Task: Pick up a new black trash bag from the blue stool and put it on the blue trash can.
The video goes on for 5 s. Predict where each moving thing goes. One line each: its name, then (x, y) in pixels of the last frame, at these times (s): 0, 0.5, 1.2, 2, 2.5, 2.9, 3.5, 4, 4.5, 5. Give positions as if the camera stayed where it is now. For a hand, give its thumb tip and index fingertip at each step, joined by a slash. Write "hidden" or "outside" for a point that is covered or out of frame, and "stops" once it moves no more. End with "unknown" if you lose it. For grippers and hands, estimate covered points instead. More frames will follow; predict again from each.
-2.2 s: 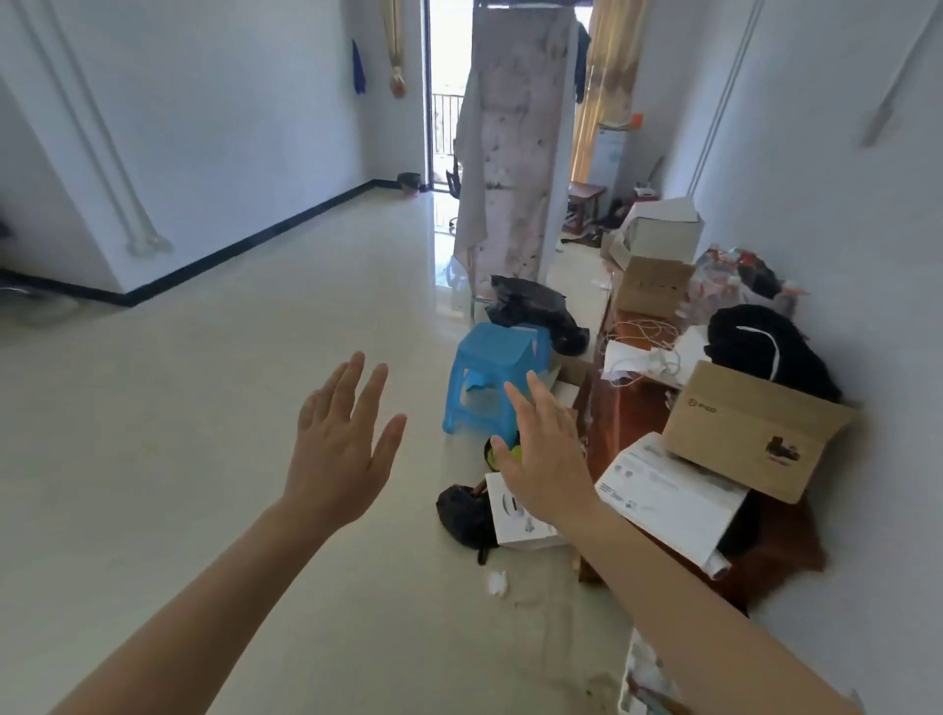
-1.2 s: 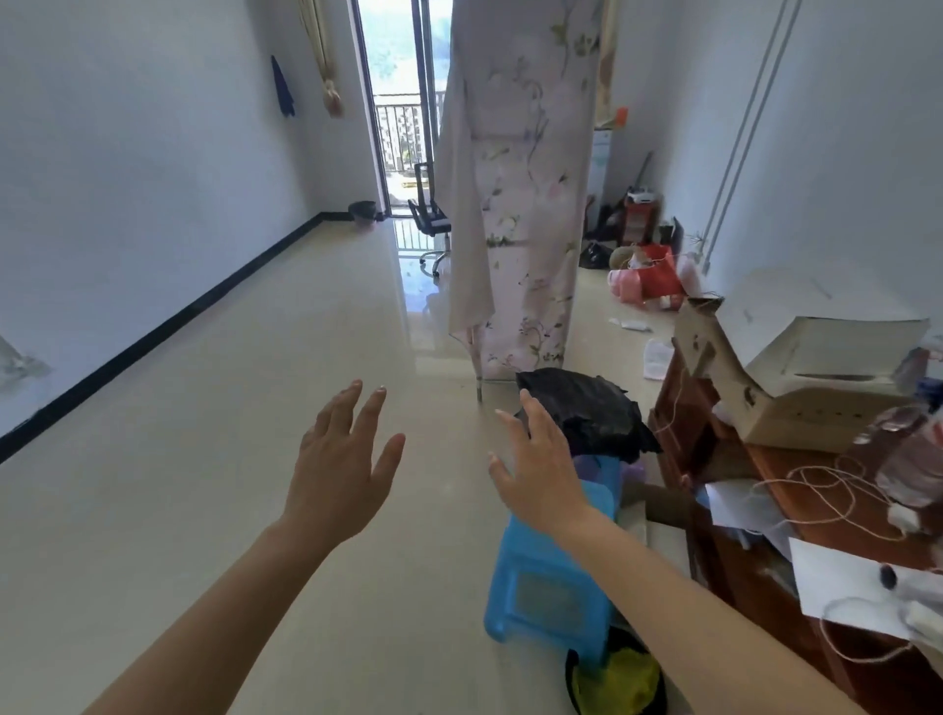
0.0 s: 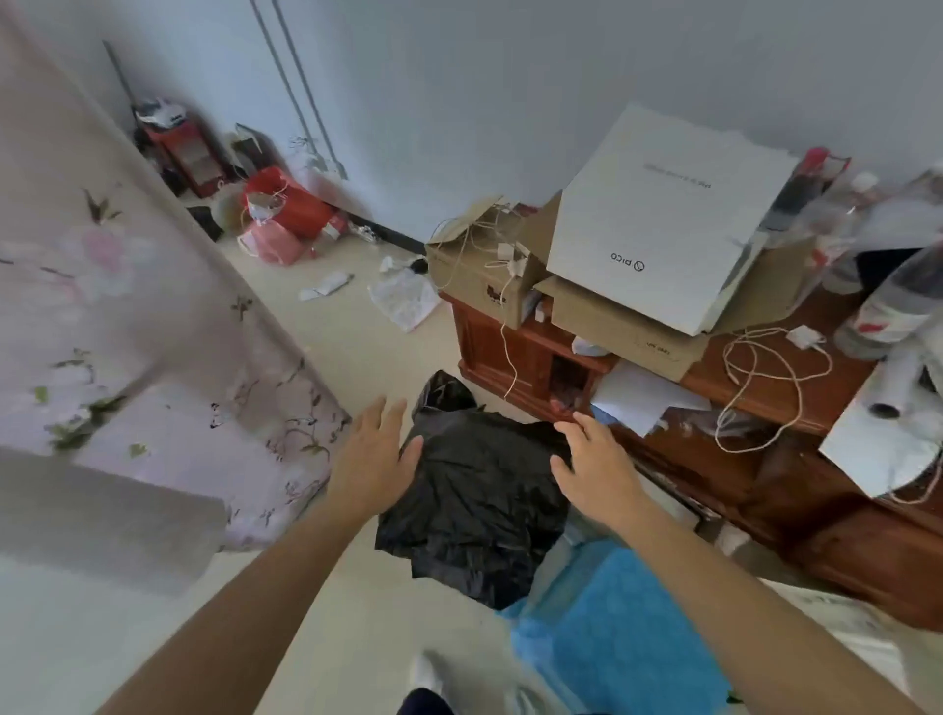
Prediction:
empty black trash bag: (479, 494) (480, 489) (498, 522) outside outside outside hidden hidden hidden hidden
left hand: (417, 437)/(397, 402) (452, 427)/(458, 401) (493, 471)/(500, 463) outside outside unknown
right hand: (554, 454)/(561, 423) (518, 465)/(549, 449) (558, 564)/(560, 561) outside outside unknown

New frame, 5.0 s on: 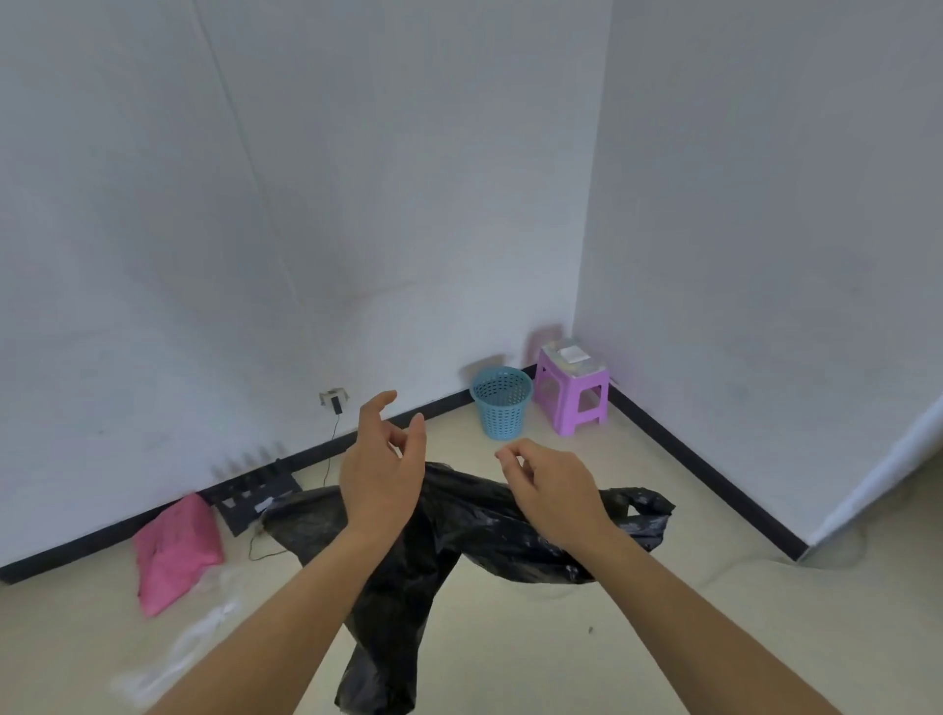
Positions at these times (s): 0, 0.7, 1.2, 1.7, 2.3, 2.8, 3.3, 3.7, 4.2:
empty black trash bag: (449, 523) (468, 296) (486, 242) (475, 272) (508, 339) (504, 367) (497, 376) (498, 400) (499, 399)
left hand: (417, 416)/(394, 392) (444, 245)/(440, 243) (465, 201)/(458, 199) (468, 263)/(470, 251) (484, 355)/(482, 352) (486, 374)/(484, 372) (478, 383)/(480, 380) (487, 392)/(490, 390) (492, 384)/(491, 381)
right hand: (502, 451)/(499, 461) (495, 268)/(494, 280) (500, 225)/(498, 233) (500, 269)/(505, 270) (531, 351)/(533, 350) (516, 376)/(515, 375) (501, 381)/(503, 382) (507, 405)/(511, 403) (513, 399)/(513, 401)

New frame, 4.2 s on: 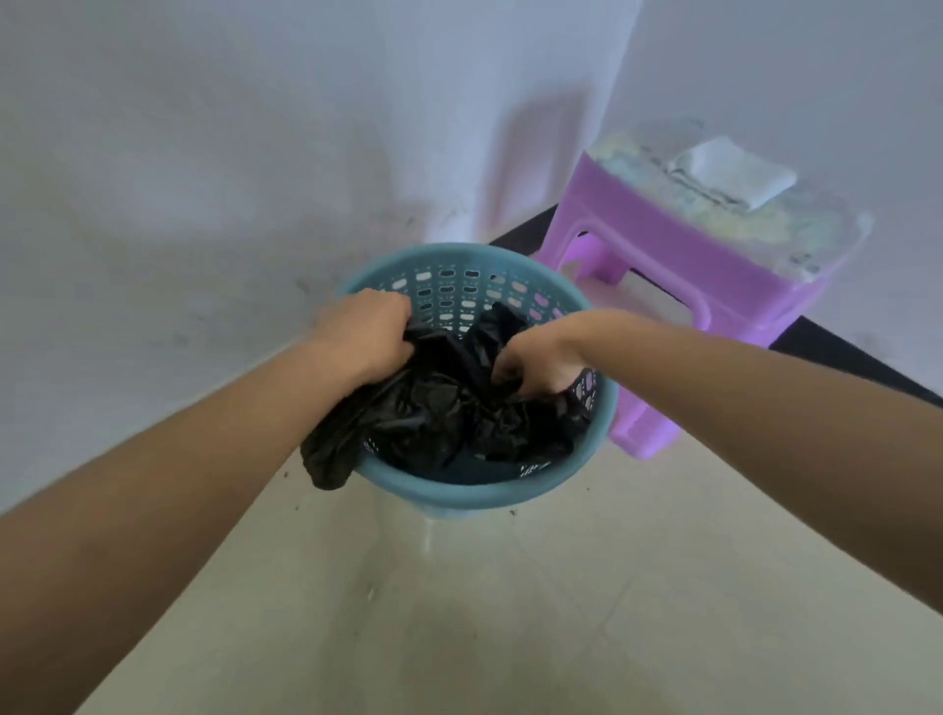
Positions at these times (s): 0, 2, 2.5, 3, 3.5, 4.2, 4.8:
empty black trash bag: (454, 401) (455, 337) (464, 339) (513, 326) (534, 336) (556, 368) (537, 365)
right hand: (517, 401)/(509, 399) (484, 271)/(487, 257) (512, 294)/(536, 242) (560, 277)/(553, 249) (668, 341)/(657, 328) (592, 394)/(566, 340) (625, 464)/(625, 458)

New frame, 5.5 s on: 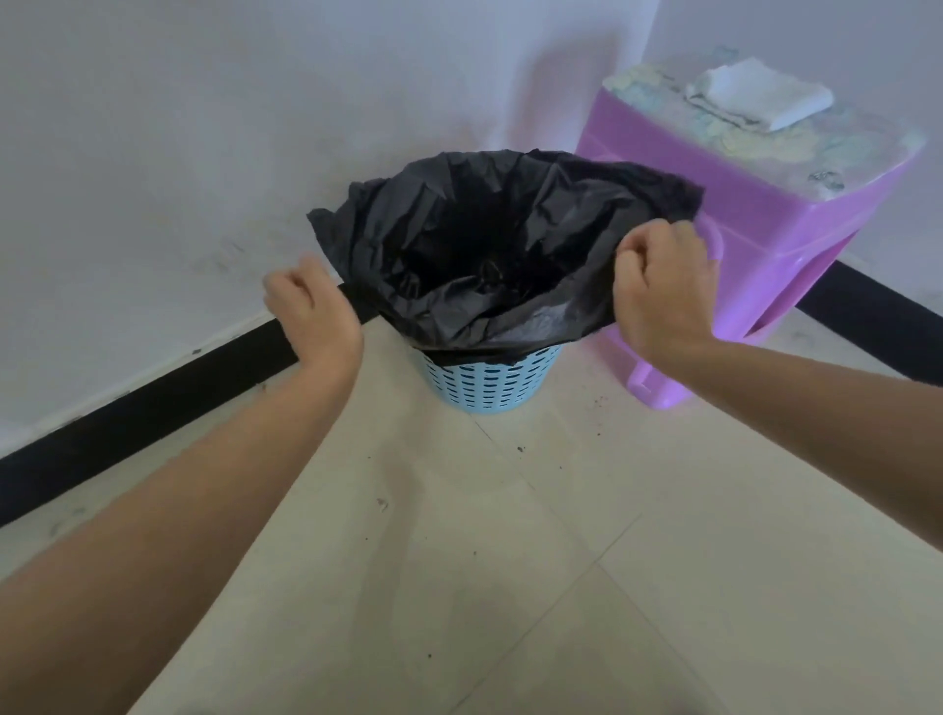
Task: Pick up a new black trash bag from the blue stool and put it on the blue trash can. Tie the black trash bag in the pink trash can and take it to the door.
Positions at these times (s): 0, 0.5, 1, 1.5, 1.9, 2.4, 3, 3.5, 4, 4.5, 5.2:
empty black trash bag: (494, 258) (485, 267) (491, 264) (480, 264) (478, 256) (486, 262) outside outside outside hidden hidden
left hand: (306, 261)/(315, 283) (366, 268)/(374, 265) (431, 199)/(439, 190) (413, 223)/(421, 186) (381, 232)/(385, 180) (378, 228)/(385, 180) outside unknown
right hand: (635, 254)/(620, 261) (606, 207)/(585, 242) (524, 201)/(516, 178) (466, 275)/(475, 267) (527, 213)/(520, 187) (583, 224)/(586, 233) outside unknown

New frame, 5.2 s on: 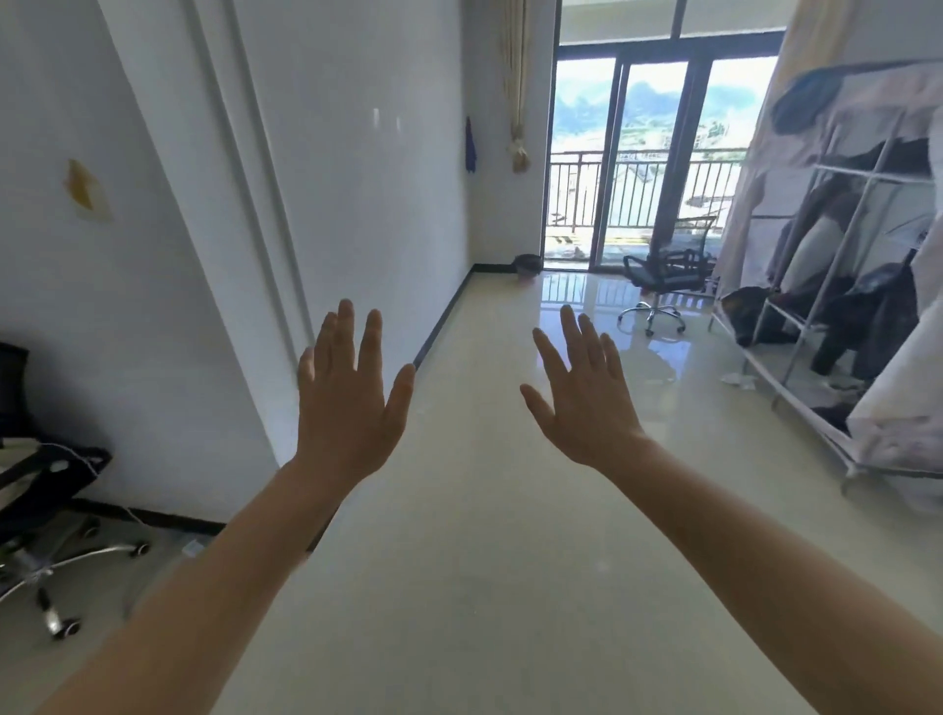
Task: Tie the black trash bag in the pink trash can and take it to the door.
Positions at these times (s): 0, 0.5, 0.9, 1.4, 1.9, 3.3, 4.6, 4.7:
left hand: (404, 366)/(371, 317) (523, 269)/(508, 250) (517, 224)/(506, 213) (523, 196)/(516, 187) (536, 183)/(531, 176) (527, 181)/(523, 177) (521, 243)/(517, 247) (516, 249)/(513, 253)
right hand: (528, 385)/(543, 330) (579, 290)/(591, 267) (555, 232)/(564, 215) (548, 210)/(554, 200) (558, 192)/(564, 183) (542, 186)/(545, 182) (542, 247)/(547, 253) (543, 255)/(545, 262)

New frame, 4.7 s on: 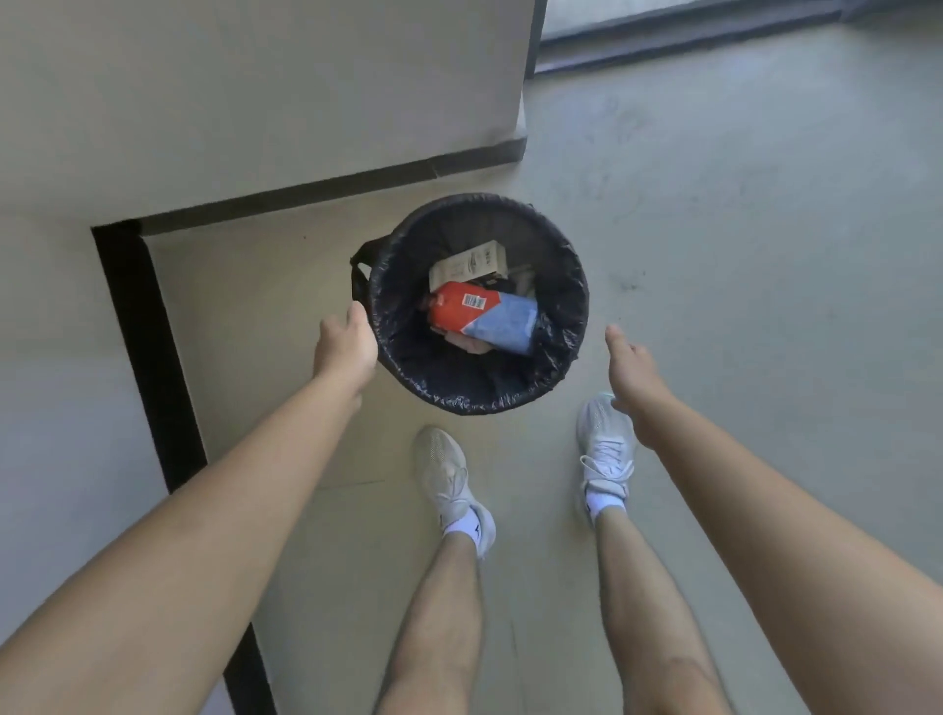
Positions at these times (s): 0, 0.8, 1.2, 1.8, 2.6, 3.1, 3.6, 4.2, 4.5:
black trash bag with rubbish: (476, 304) (480, 295) (496, 306) (507, 330) (498, 350) (487, 350) (476, 329) (473, 340) (469, 318)
left hand: (350, 306)/(339, 320) (447, 291)/(453, 289) (415, 306)/(411, 313) (433, 294)/(403, 267) (386, 262)/(399, 284) (421, 285)/(397, 283) (340, 275)/(387, 286) (396, 276)/(389, 291) (325, 257)/(331, 277)
right hand: (608, 326)/(618, 349) (540, 316)/(549, 339) (590, 302)/(630, 269) (592, 264)/(609, 269) (581, 225)/(578, 232) (525, 340)/(569, 206) (442, 282)/(451, 251) (438, 307)/(473, 302) (500, 281)/(521, 277)

